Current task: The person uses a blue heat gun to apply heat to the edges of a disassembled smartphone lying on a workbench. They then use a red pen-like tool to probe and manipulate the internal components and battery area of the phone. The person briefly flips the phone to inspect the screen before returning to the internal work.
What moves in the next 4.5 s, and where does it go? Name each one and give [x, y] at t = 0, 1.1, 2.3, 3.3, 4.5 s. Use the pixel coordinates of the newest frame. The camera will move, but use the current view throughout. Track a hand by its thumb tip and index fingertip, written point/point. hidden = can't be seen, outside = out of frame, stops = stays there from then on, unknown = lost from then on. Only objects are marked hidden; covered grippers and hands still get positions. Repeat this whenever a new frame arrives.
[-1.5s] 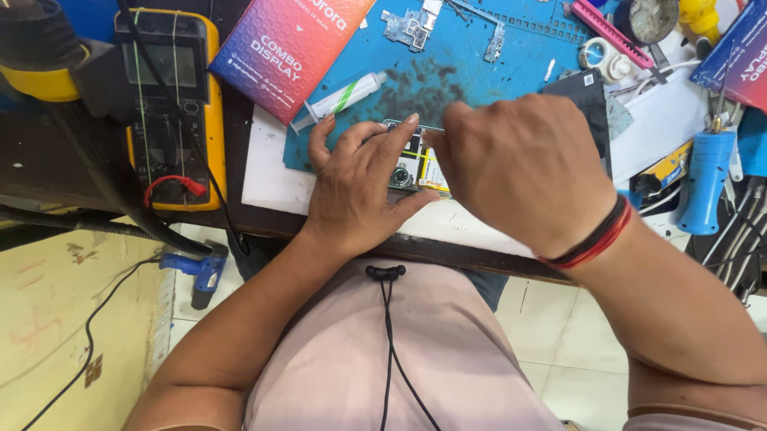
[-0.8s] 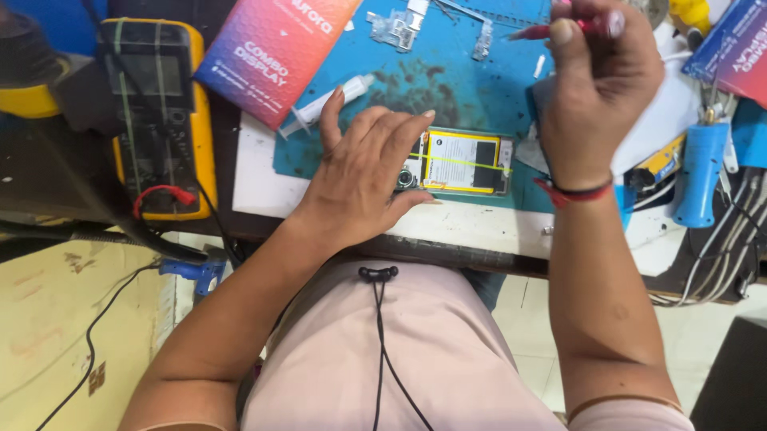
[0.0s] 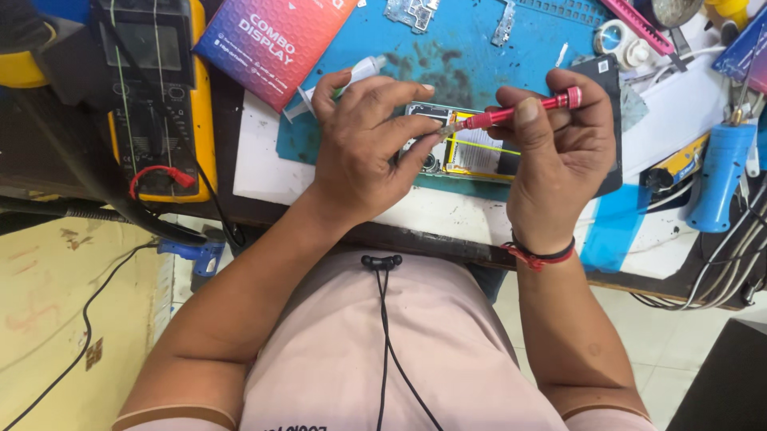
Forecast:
red precision screwdriver: [509, 114] [490, 139] [455, 141] hidden [499, 188]
left hand: [435, 139]/[429, 130] [444, 187]/[435, 89] [443, 184]/[431, 87] [444, 181]/[436, 87] [431, 201]/[433, 179]
right hand: [530, 106]/[549, 87] [488, 146]/[513, 118] [461, 145]/[508, 146] [462, 139]/[510, 148] [492, 193]/[535, 175]

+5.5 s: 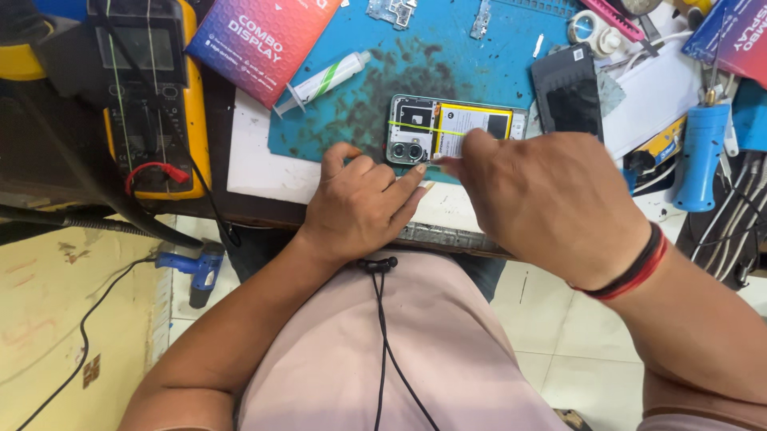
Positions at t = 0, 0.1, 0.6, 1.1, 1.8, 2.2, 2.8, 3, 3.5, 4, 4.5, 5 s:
red precision screwdriver: [446, 162] [453, 155] [448, 159] [452, 159] [487, 144] [465, 157] [420, 161] [423, 158] [429, 156] [485, 126] [537, 98] [586, 71]
right hand: [456, 169]/[488, 170] [463, 165]/[485, 162] [451, 174]/[489, 171] [456, 159]/[494, 163] [471, 156]/[501, 126] [454, 166]/[487, 143] [423, 170]/[440, 165] [428, 176]/[463, 172] [429, 174]/[454, 165] [430, 165]/[467, 169] [420, 168]/[458, 177] [589, 68]/[619, 53]

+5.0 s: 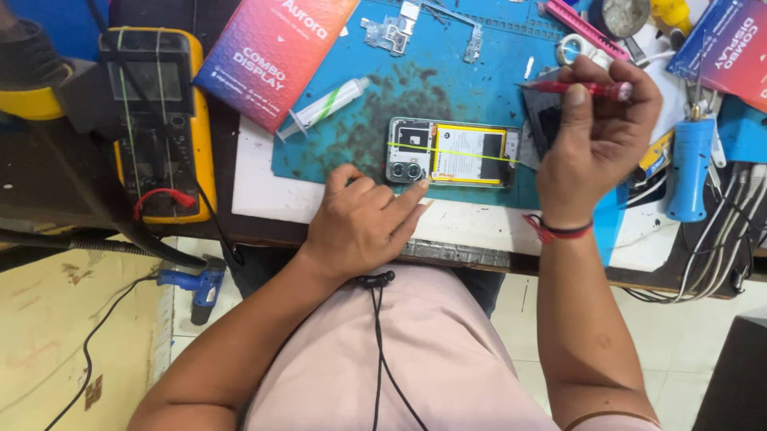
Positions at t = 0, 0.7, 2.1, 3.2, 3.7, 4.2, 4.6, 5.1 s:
red precision screwdriver: [575, 89] [500, 162] [593, 158] [560, 145] [531, 150] [544, 167] [541, 162] [538, 140]
left hand: [421, 208]/[428, 183] [432, 169]/[426, 151] [451, 189]/[434, 108] [449, 188]/[433, 108] [452, 200]/[435, 127] [221, 35]/[197, 3] [151, 38]/outside [474, 186]/[482, 109]
right hand: [577, 86]/[606, 71] [509, 171]/[543, 151] [601, 160]/[654, 145] [555, 140]/[593, 123] [535, 143]/[566, 151] [548, 162]/[573, 160] [548, 156]/[571, 152] [542, 129]/[582, 143]

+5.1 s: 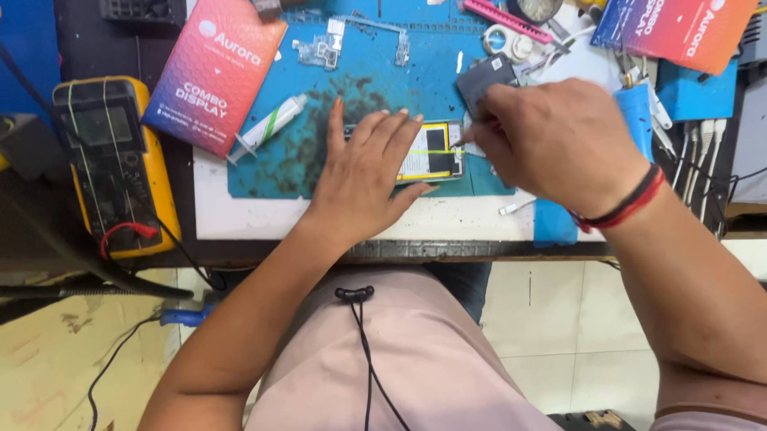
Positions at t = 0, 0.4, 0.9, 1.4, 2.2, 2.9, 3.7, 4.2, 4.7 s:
red precision screwdriver: [469, 138] [519, 65] [426, 45] [451, 125] [441, 148] [477, 121] [469, 121] [448, 125] [450, 122]
left hand: [425, 189]/[415, 116] [412, 201]/[401, 121] [394, 167]/[381, 145] [394, 157]/[386, 150] [393, 160]/[386, 151] [420, 186]/[399, 153] stops
right hand: [470, 126]/[510, 133] [510, 68]/[525, 51] [432, 42]/[455, 5] [469, 115]/[494, 93] [446, 146]/[474, 120] [484, 123]/[500, 89] [443, 120]/[473, 118] [453, 124]/[485, 118] [452, 116]/[476, 115]

